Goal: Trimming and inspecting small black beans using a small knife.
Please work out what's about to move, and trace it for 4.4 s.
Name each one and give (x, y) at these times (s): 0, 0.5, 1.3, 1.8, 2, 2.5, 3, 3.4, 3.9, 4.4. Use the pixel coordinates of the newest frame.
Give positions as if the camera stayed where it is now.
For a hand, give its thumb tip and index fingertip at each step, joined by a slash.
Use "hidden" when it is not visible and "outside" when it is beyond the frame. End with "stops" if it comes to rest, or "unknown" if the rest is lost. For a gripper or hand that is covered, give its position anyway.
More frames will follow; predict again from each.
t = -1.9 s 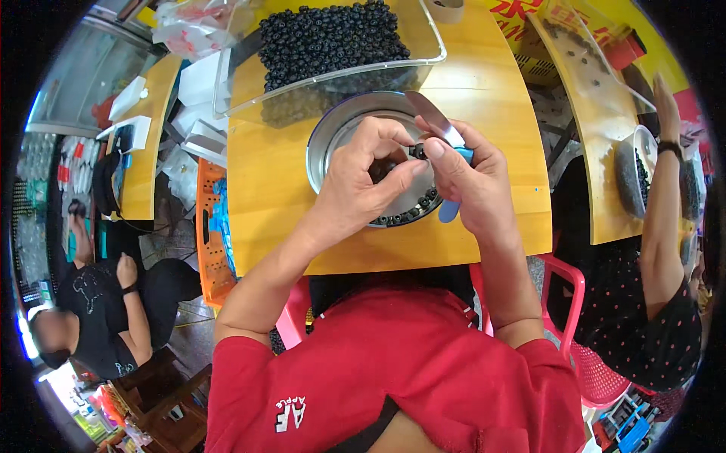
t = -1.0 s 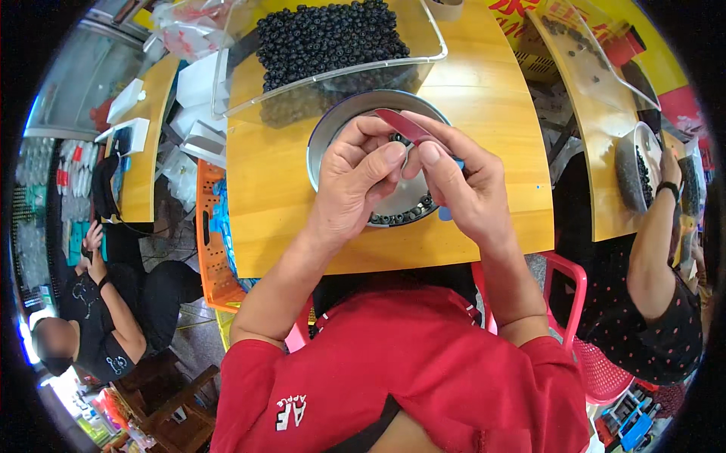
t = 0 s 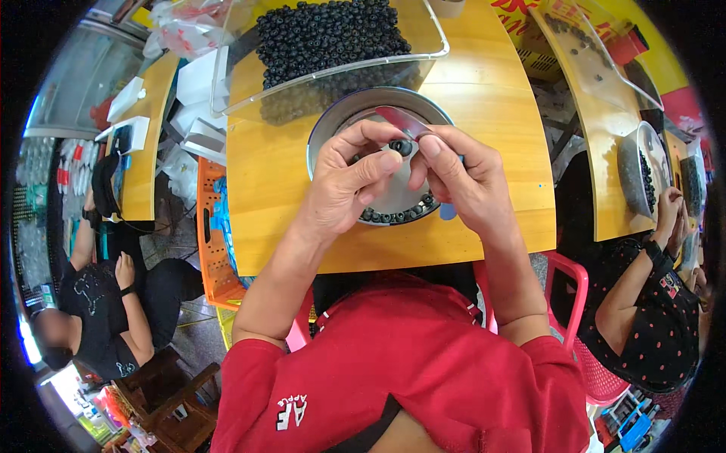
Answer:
small knife with blue handle: (437, 151) (438, 149) (445, 145) (455, 144) (457, 143) (499, 130) (498, 141) (495, 139) stops
handful of black beans: hidden (366, 185) (370, 184) (374, 157) (374, 156) (378, 162) (365, 155) (356, 151) (345, 146) (354, 151)
small black bean: hidden hidden hidden hidden hidden hidden hidden hidden (365, 188) (377, 174)
left hand: (389, 157)/(394, 135) (378, 147)/(400, 127) (388, 146)/(404, 130) (404, 158)/(404, 133) (403, 154)/(405, 131) (389, 126)/(403, 144) (431, 188)/(435, 180) (408, 157)/(406, 157) (378, 110)/(361, 147) (371, 183)/(359, 169)
right hand: (433, 140)/(407, 127) (435, 139)/(406, 117) (436, 140)/(408, 130) (424, 139)/(418, 112) (423, 139)/(419, 109) (477, 121)/(466, 100) (480, 130)/(467, 110) (476, 128)/(462, 111) (476, 131)/(462, 114) (473, 134)/(457, 119)

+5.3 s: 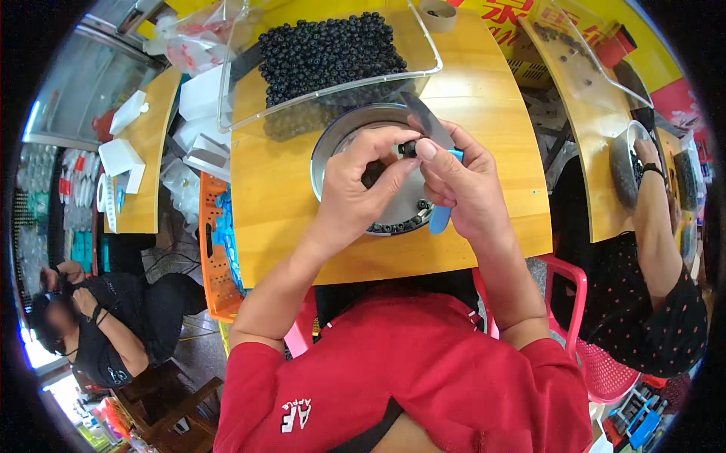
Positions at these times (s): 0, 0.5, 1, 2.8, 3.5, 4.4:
small knife with blue handle: (448, 148) (446, 147) (436, 157) (461, 151) (477, 155) (453, 152)
handful of black beans: (373, 173) (364, 165) (360, 164) (371, 173) (395, 159) (379, 164)
small black bean: hidden hidden hidden hidden (426, 162) (410, 150)
left hand: (413, 162)/(412, 131) (401, 163)/(405, 141) (401, 165)/(397, 149) (388, 141)/(403, 145) (425, 168)/(431, 157) (413, 161)/(422, 137)
right hand: (428, 142)/(416, 122) (430, 140)/(412, 123) (427, 147)/(406, 124) (448, 141)/(425, 132) (472, 144)/(451, 137) (424, 150)/(419, 130)

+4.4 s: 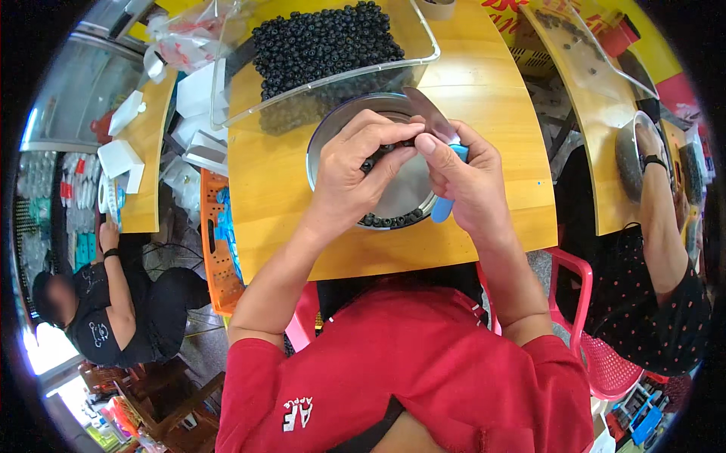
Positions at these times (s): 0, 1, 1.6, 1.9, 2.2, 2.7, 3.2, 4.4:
small knife with blue handle: (454, 144) (453, 140) (458, 138) (457, 138) (449, 144) (486, 141) (489, 137) (459, 143)
handful of black beans: (375, 157) (370, 154) (364, 154) (369, 178) (372, 185) (220, 270) hidden hidden
left hand: (411, 153)/(421, 128) (408, 155)/(409, 130) (403, 148)/(400, 128) (389, 138)/(397, 139) (383, 142)/(393, 151) (207, 262)/(221, 257) (254, 331)/(261, 333) (374, 173)/(374, 166)
right hand: (423, 142)/(417, 121) (430, 140)/(416, 120) (425, 136)/(423, 112) (421, 140)/(423, 110) (415, 147)/(414, 117) (472, 126)/(455, 109) (480, 125)/(462, 108) (436, 139)/(427, 125)

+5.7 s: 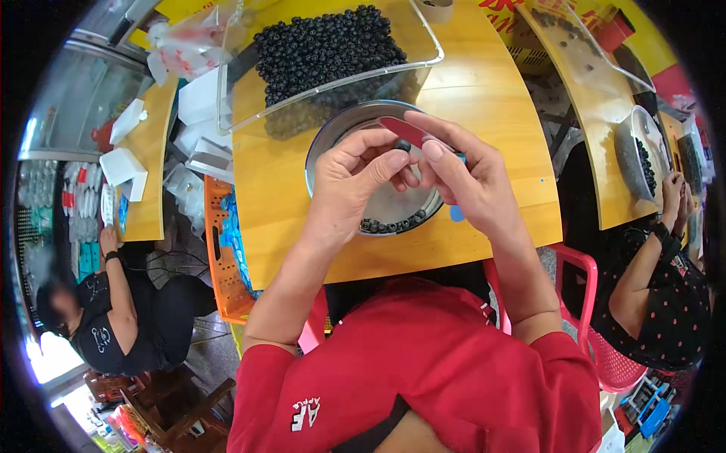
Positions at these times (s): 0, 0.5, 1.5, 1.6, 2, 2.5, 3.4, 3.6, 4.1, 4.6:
small knife with blue handle: (446, 154) (439, 157) (442, 160) (443, 160) (443, 156) (452, 156) (443, 202) (447, 205) (439, 189) (432, 189)
small black bean: hidden hidden hidden hidden (390, 194) (400, 165) (410, 200) (412, 202) (411, 187) hidden
left hand: (399, 154)/(405, 138) (391, 160)/(394, 147) (362, 229)/(348, 214) (363, 224)/(353, 211) (379, 206)/(373, 193) (401, 178)/(400, 162) (415, 213)/(411, 195) (415, 214)/(412, 193) (412, 202)/(414, 182) (396, 185)/(398, 173)
right hand: (433, 144)/(412, 117) (424, 146)/(400, 138) (431, 151)/(416, 147) (431, 152)/(416, 150) (434, 146)/(418, 151) (431, 148)/(420, 142) (425, 193)/(413, 178) (427, 196)/(414, 178) (423, 179)/(406, 166) (419, 177)/(395, 156)

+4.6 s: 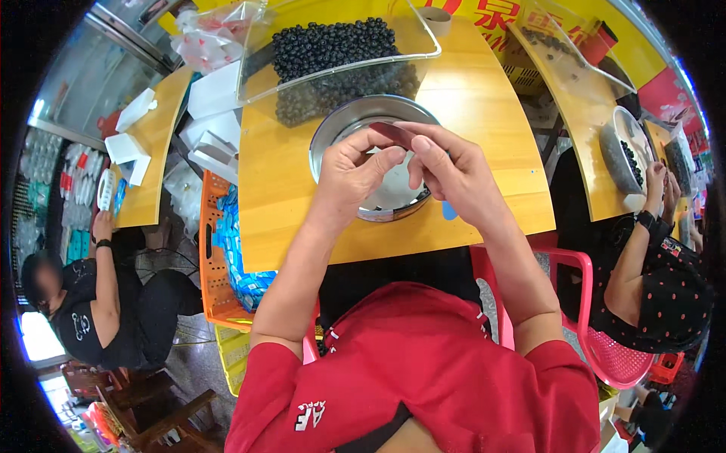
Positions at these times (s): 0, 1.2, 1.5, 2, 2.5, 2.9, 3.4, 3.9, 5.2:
small knife with blue handle: (432, 156) (455, 164) (456, 165) (477, 150) (460, 154) (454, 161) (455, 160) (446, 167) (443, 168)
small black bean: hidden hidden hidden (420, 137) (421, 158) (415, 148) (413, 158) (412, 165) hidden
left hand: (400, 154)/(401, 146) (402, 185)/(408, 163) (394, 168)/(395, 149) (421, 154)/(414, 142) (420, 173)/(416, 153) (417, 162)/(419, 145) (418, 171)/(418, 153) (409, 179)/(413, 160) (403, 161)/(407, 149)
right hand: (421, 141)/(399, 129) (446, 151)/(431, 154) (449, 149)/(433, 153) (464, 138)/(449, 136) (434, 146)/(425, 133) (434, 155)/(421, 137) (429, 153)/(420, 133) (431, 161)/(410, 146) (430, 158)/(409, 142)

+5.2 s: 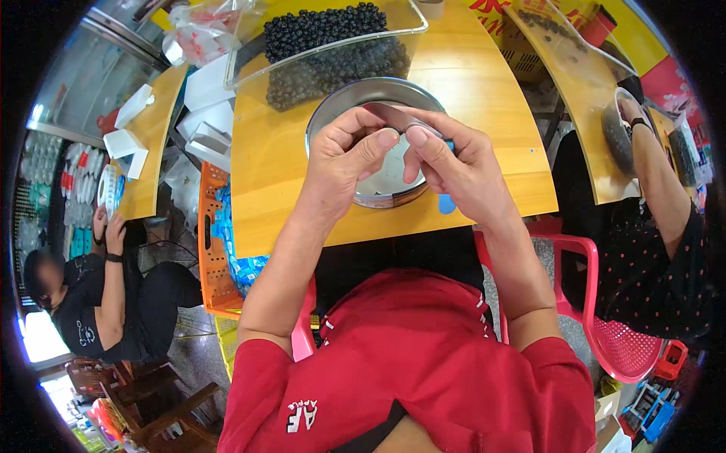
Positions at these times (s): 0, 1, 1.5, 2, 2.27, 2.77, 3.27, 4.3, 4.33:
small knife with blue handle: (432, 139) (465, 129) (445, 129) (439, 127) (437, 134) (436, 134) (435, 133) (448, 129) (448, 128)
left hand: (389, 133)/(394, 122) (407, 124)/(408, 118) (404, 131)/(403, 112) (394, 124)/(402, 117) (390, 121)/(401, 112) (390, 116)/(403, 109) (383, 121)/(400, 112) (408, 138)/(410, 112) (409, 138)/(410, 113)
right hand: (417, 129)/(396, 115) (457, 110)/(433, 106) (432, 109)/(416, 103) (437, 106)/(414, 97) (432, 115)/(405, 102) (438, 112)/(409, 99) (430, 117)/(406, 111) (439, 110)/(417, 114) (437, 111)/(416, 116)

